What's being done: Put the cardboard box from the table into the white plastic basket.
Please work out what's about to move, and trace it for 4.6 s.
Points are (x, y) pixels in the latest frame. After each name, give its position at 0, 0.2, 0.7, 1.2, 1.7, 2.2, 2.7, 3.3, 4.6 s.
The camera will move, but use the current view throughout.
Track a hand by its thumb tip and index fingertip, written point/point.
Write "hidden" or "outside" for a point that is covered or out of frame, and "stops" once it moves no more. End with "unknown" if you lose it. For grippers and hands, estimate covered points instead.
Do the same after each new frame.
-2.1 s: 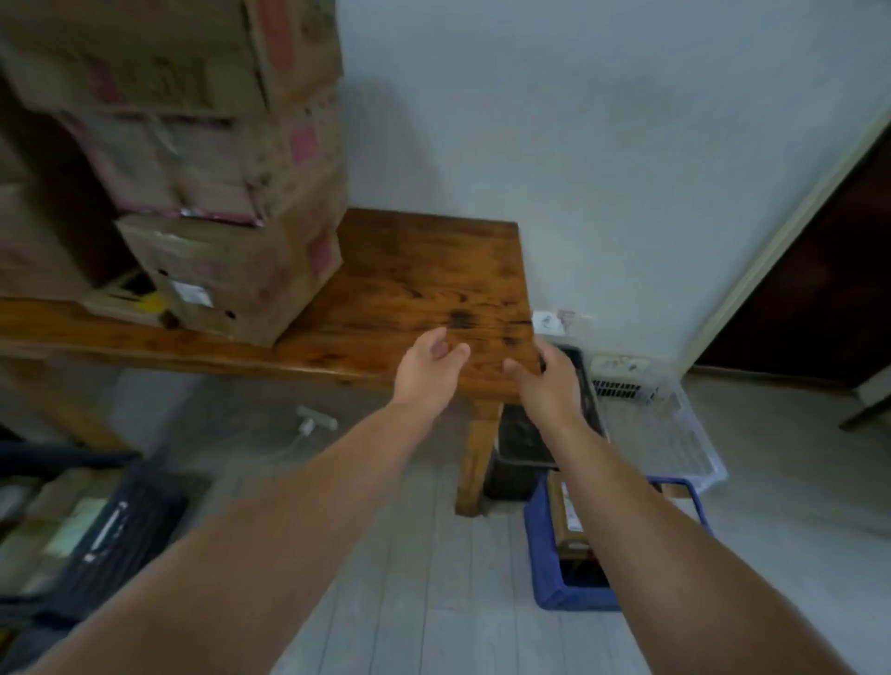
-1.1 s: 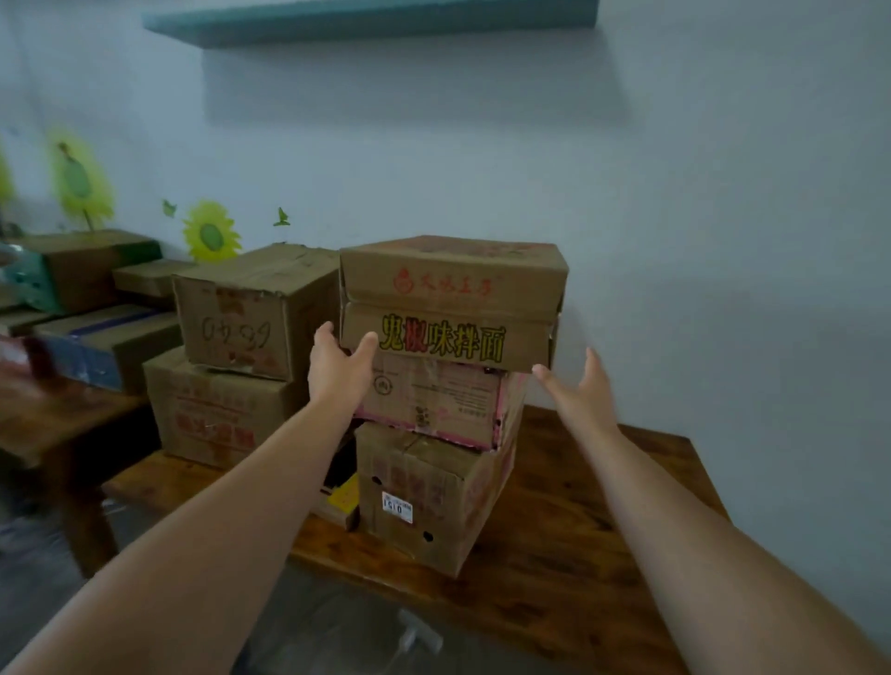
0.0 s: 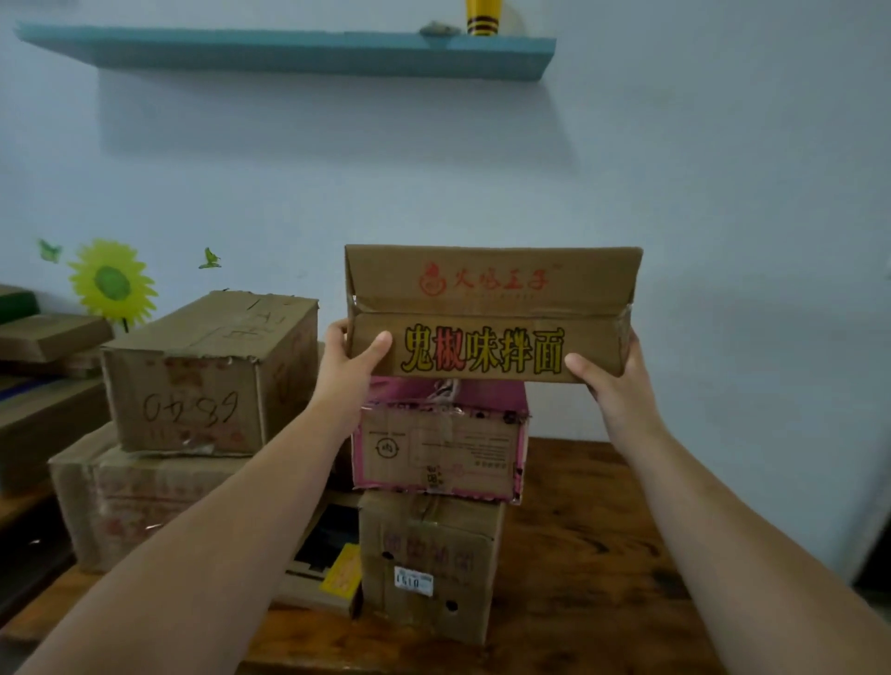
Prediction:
brown noodle carton with yellow lettering: (490, 312) (529, 304) (665, 282) (758, 278) (749, 353) (724, 434) (714, 465) (698, 484) (749, 554)
left hand: (387, 334)/(369, 324) (418, 325)/(397, 317) (568, 325)/(543, 308) (688, 289)/(637, 288) (665, 340)/(623, 334) (644, 370)/(607, 354) (637, 405)/(609, 382) (623, 427)/(591, 411) (664, 493)/(655, 498)
right hand: (560, 351)/(603, 313) (609, 353)/(653, 316) (816, 340)/(842, 306) outside outside outside (876, 443)/outside (864, 469)/(875, 457) outside

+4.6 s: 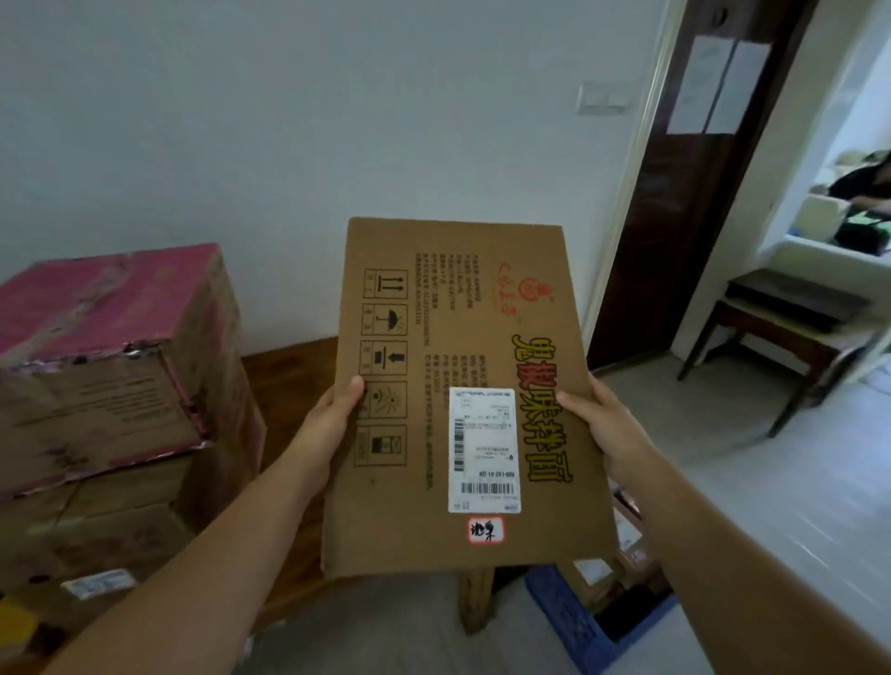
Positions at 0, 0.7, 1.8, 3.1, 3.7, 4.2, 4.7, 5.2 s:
brown noodle carton with yellow lettering: (462, 397) (599, 346) (599, 373) (565, 422) (570, 438) (576, 449) stops
left hand: (359, 374)/(366, 379) (566, 351)/(540, 347) (595, 370)/(580, 373) (561, 426)/(548, 426) (564, 449)/(547, 447) (583, 429)/(564, 429) (612, 372)/(588, 367) (641, 334)/(607, 326)
right hand: (553, 398)/(558, 373) (675, 342)/(673, 326) (648, 360)/(642, 351) (611, 413)/(608, 406) (614, 430)/(612, 419) (619, 415)/(615, 410) (636, 374)/(633, 368) (662, 329)/(652, 322)

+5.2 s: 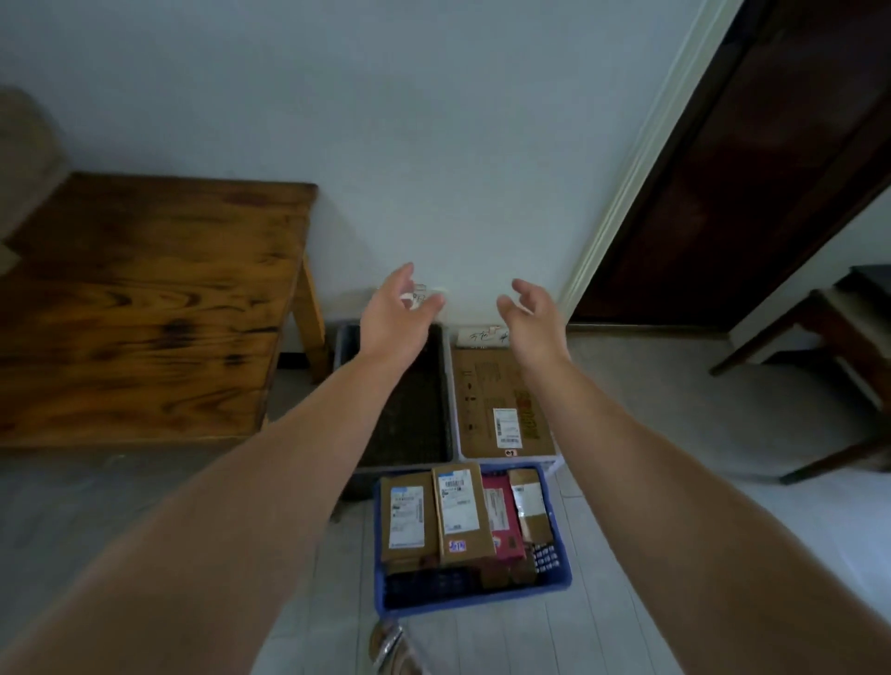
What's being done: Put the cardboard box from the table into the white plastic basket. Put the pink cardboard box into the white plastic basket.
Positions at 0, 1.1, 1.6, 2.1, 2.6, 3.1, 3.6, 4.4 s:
left hand: (441, 288)/(409, 257) outside outside outside outside outside outside unknown
right hand: (503, 293)/(514, 276) outside outside outside outside outside outside outside

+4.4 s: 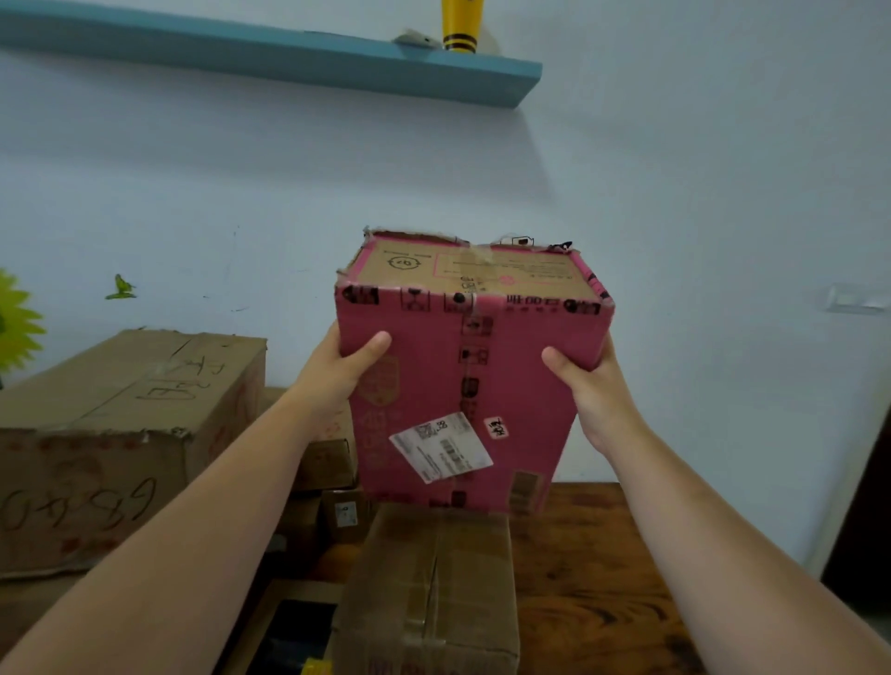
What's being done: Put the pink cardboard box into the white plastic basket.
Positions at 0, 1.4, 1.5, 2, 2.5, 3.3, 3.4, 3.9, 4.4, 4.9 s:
pink cardboard box: (471, 376) (569, 423) (604, 431) outside outside outside outside (860, 647) outside outside
left hand: (390, 333)/(382, 311) (469, 372)/(475, 395) (510, 390)/(514, 400) (826, 518)/(805, 503) outside outside/(870, 520) (885, 528)/(867, 537) (828, 641)/(821, 652) outside outside
right hand: (538, 348)/(563, 318) (675, 445)/(662, 431) (720, 461)/(704, 449) outside outside outside outside outside outside outside

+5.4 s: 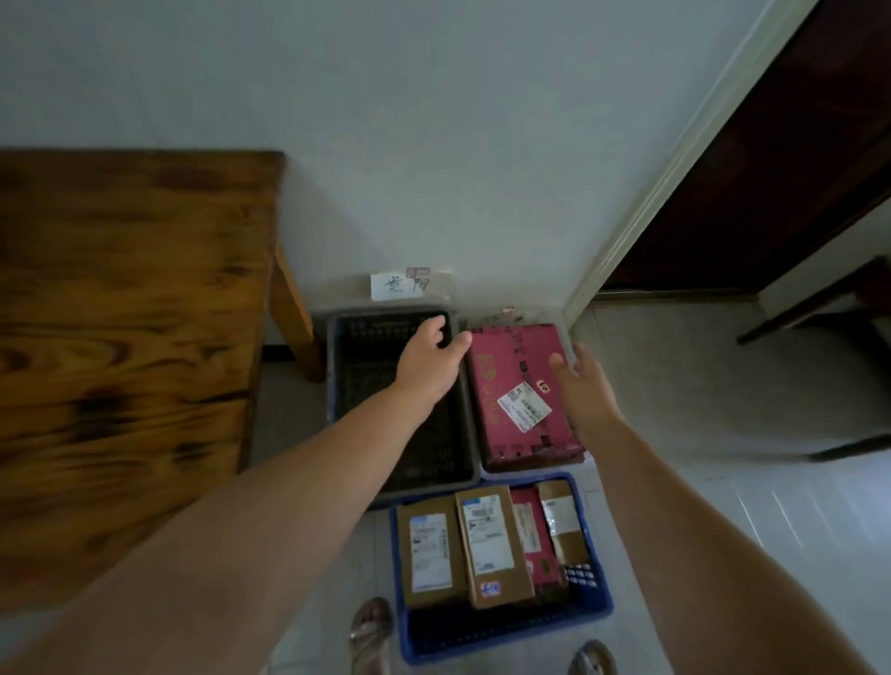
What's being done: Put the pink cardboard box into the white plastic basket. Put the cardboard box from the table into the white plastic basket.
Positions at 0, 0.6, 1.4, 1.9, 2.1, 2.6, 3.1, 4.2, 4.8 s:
left hand: (466, 332)/(439, 317) outside unknown
right hand: (545, 347)/(565, 341) (235, 303)/(321, 247) unknown

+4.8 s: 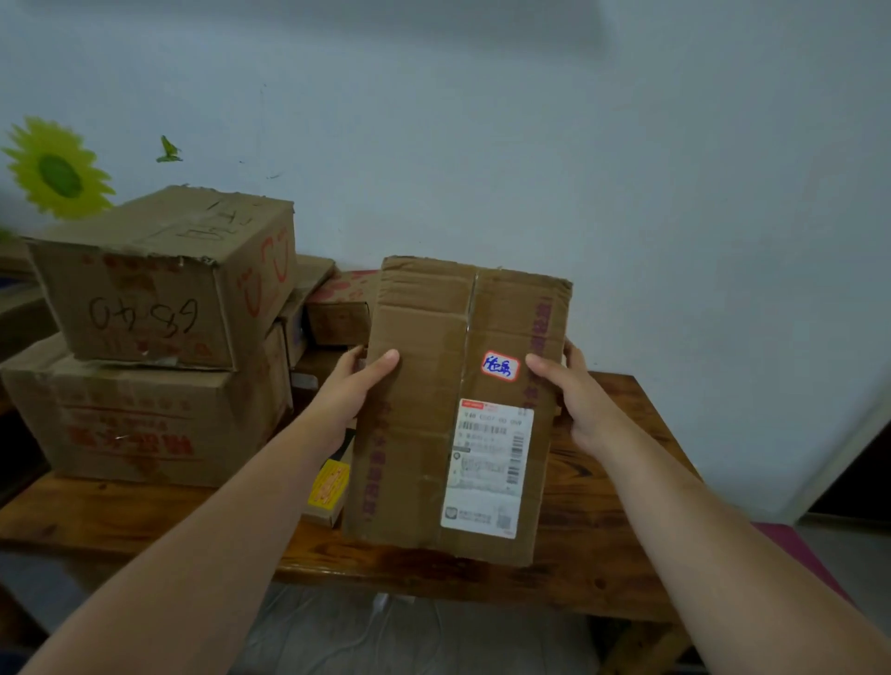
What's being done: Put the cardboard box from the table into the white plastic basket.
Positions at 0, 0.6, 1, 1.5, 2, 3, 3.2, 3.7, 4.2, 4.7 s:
brown taped cardboard box with air holes: (459, 411) (523, 418) (656, 461) (845, 499) (864, 508) (775, 578) (777, 581) (786, 584) stops
left hand: (397, 351)/(378, 347) (463, 383)/(453, 378) (643, 443)/(628, 434) outside/(867, 498) outside/(882, 487) (813, 540)/(801, 551) (816, 542)/(801, 552) (856, 491)/(819, 496) outside/(883, 437) outside
right hand: (519, 352)/(541, 339) (584, 410)/(599, 407) (810, 493)/(790, 463) outside outside (883, 562)/(875, 557) (884, 566)/(876, 563) outside outside outside

